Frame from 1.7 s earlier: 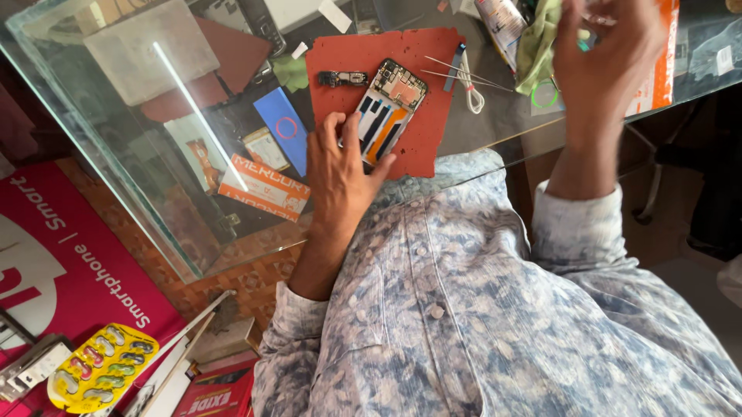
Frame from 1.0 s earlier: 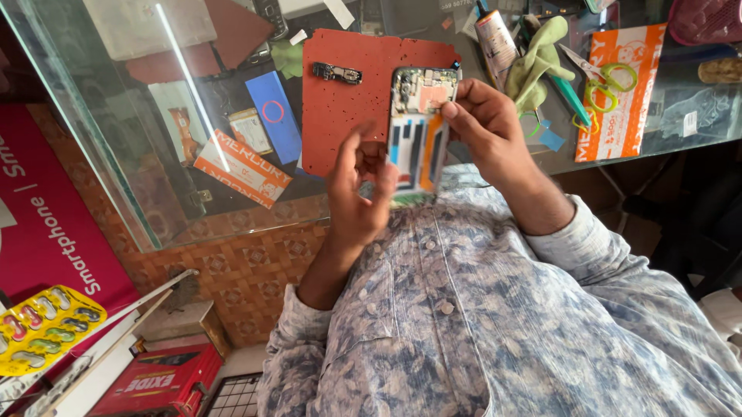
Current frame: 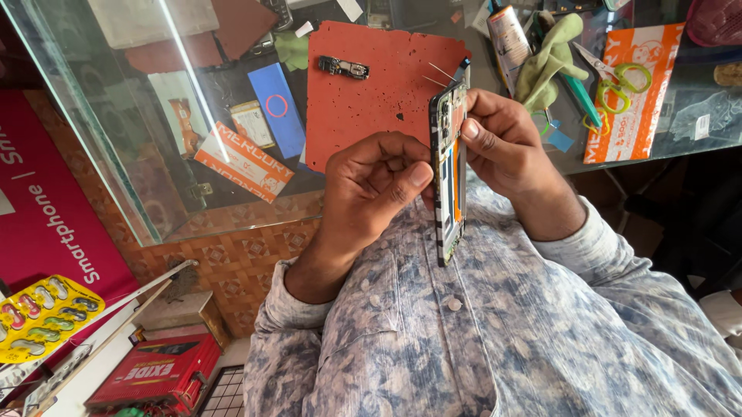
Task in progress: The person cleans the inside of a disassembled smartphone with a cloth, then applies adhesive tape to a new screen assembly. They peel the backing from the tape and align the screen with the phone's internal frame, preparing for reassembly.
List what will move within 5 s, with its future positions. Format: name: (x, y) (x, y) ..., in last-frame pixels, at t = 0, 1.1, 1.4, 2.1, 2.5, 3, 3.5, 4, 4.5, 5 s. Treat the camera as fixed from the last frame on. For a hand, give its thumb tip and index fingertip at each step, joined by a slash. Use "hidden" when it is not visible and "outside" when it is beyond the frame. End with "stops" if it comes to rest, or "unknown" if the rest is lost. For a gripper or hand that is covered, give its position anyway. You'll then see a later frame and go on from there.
disassembled smartphone frame: (450, 168) (464, 177) (459, 174) (466, 173) (471, 174) (471, 175) (474, 164) (460, 145) (453, 149) (452, 164)
left hand: (422, 173)/(427, 157) (451, 206)/(450, 167) (446, 201)/(446, 166) (427, 181)/(431, 160) (425, 174)/(427, 159) (426, 167)/(431, 161) (439, 167)/(446, 130) (420, 155)/(422, 115) (424, 148)/(420, 103) (448, 146)/(442, 144)
right hand: (470, 121)/(451, 120) (474, 123)/(454, 119) (482, 128)/(467, 125) (501, 137)/(488, 128) (507, 144)/(499, 137) (504, 146)/(500, 140) (568, 119)/(518, 108) (533, 152)/(506, 125) (499, 165)/(496, 148) (496, 144)/(500, 132)

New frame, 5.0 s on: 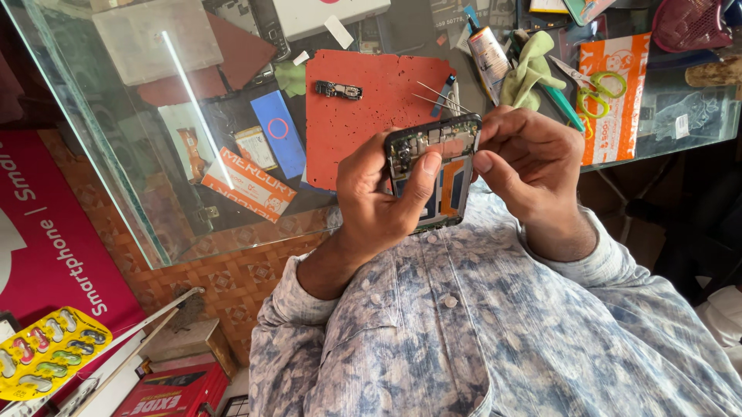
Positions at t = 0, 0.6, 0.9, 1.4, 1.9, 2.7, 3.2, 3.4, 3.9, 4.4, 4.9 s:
disassembled smartphone frame: (438, 174) (441, 182) (441, 183) (448, 176) (447, 188) (409, 179) (427, 183) (382, 167) (429, 117) (404, 108) (378, 98)
small black phone speaker module: (337, 89) (337, 89) (337, 89) (337, 89) (337, 89) (337, 89) (337, 89) (337, 89) (340, 95) (313, 107) (328, 124)
left hand: (432, 157)/(427, 156) (432, 164)/(427, 163) (431, 163)/(417, 175) (449, 178)/(431, 170) (452, 210)/(430, 190) (452, 245)/(450, 235) (432, 205)/(415, 175) (371, 134)/(364, 110) (342, 114)/(333, 77) (322, 119)/(313, 98) (335, 137)/(325, 114)
right hand: (478, 153)/(481, 141) (475, 173)/(487, 163) (468, 180)/(486, 170) (464, 180)/(493, 139) (461, 199)/(491, 162) (521, 225)/(532, 212) (456, 209)/(469, 167) (423, 172)/(431, 135) (438, 137)/(436, 130) (421, 123)/(424, 98) (404, 108)/(399, 82)

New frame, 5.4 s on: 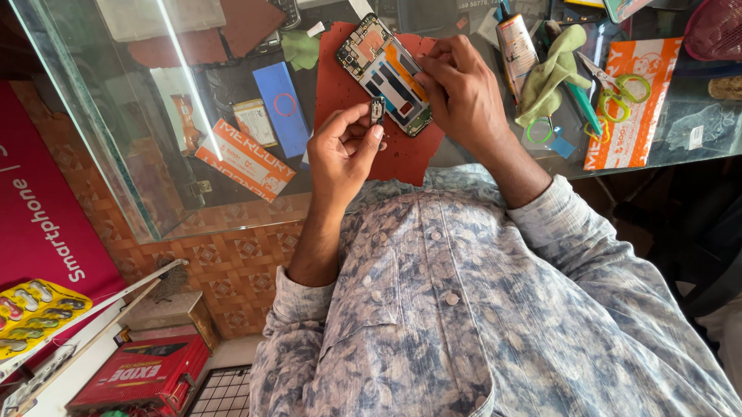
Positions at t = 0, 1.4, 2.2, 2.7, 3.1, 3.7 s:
small black phone speaker module: (377, 112) (325, 132) (328, 135) (325, 128) (330, 128) (332, 123)
left hand: (378, 128)/(372, 105) (333, 141)/(323, 127) (336, 142)/(328, 128) (335, 138)/(325, 124) stops
right hand: (414, 75)/(415, 55) (345, 118)/(331, 113) (334, 118)/(330, 119) (340, 118)/(329, 115) stops

